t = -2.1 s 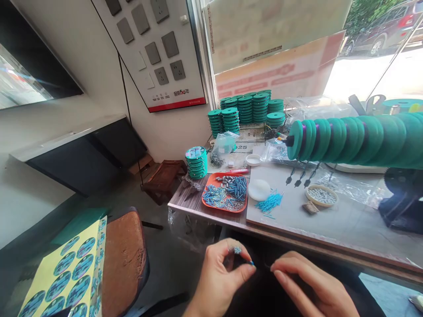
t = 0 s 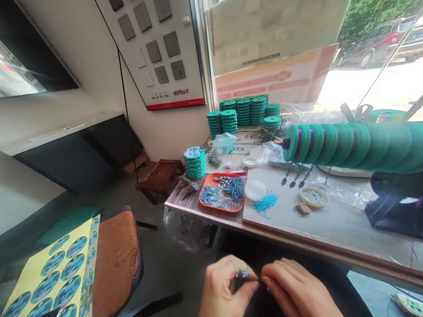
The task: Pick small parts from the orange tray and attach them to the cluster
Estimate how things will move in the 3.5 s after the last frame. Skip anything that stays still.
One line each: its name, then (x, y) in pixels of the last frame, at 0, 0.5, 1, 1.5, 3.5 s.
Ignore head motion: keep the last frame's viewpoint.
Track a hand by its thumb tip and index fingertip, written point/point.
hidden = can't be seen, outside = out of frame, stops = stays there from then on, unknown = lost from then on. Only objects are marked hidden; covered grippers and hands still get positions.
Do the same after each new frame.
small blue-silver cluster of parts: (244, 274) (250, 255) (249, 260) (244, 258) (250, 271)
small blue part: hidden (269, 268) (269, 272) (268, 278) hidden
left hand: (258, 283)/(260, 281) (258, 260)/(263, 256) (263, 270)/(259, 254) (262, 268)/(258, 275) (249, 273)/(248, 273)
right hand: (266, 276)/(265, 286) (283, 268)/(270, 264) (269, 282)/(266, 281) (278, 280)/(272, 278) (271, 275)/(268, 279)

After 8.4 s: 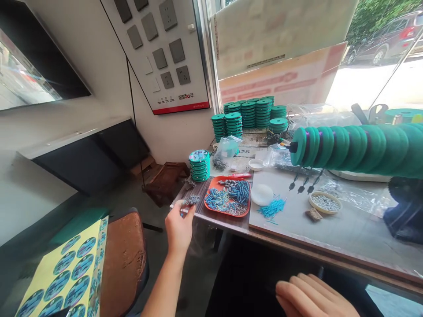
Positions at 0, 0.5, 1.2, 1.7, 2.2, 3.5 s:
small blue-silver cluster of parts: hidden hidden (256, 255) (262, 264) (261, 263) (260, 268)
dark gray cluster on wire stem: (191, 201) (196, 196) (203, 189) stops
small dark metallic part: hidden hidden (273, 267) (278, 274) (276, 273) (283, 285)
left hand: (195, 206)/(194, 206) (224, 186)/(221, 187) (274, 273)/(276, 273) (279, 277)/(282, 279) (274, 276)/(280, 278) (280, 277)/(271, 289)

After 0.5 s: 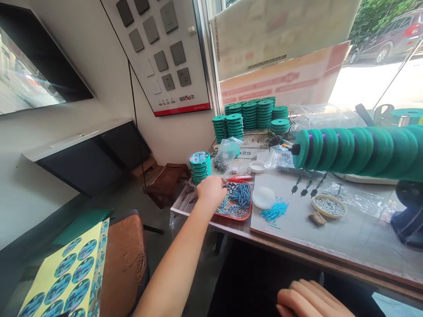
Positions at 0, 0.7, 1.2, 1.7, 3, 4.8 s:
small blue-silver cluster of parts: hidden (256, 259) (262, 269) (261, 268) (260, 273) hidden
dark gray cluster on wire stem: (195, 198) (202, 191) stops
small dark metallic part: hidden (274, 272) (279, 280) (277, 279) (284, 292) hidden
left hand: (224, 188)/(221, 188) (275, 278)/(277, 278) (280, 283)/(283, 285) (274, 281)/(281, 284) (281, 283)/(272, 296) (189, 195)/(188, 193)

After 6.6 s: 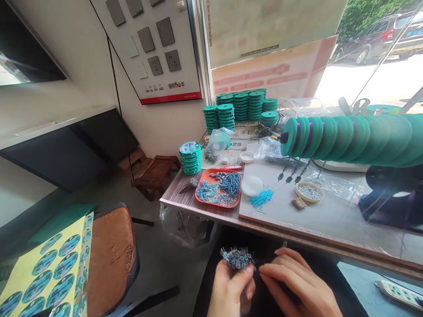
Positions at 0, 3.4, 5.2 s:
small blue-silver cluster of parts: hidden (244, 242) (244, 259)
large bristly gray-blue cluster: (238, 258) (192, 179) (192, 179)
left hand: (254, 260)/(246, 272) (260, 255)/(254, 253) (252, 262)/(253, 272)
right hand: (268, 275)/(263, 277) (278, 277)/(271, 279) unknown

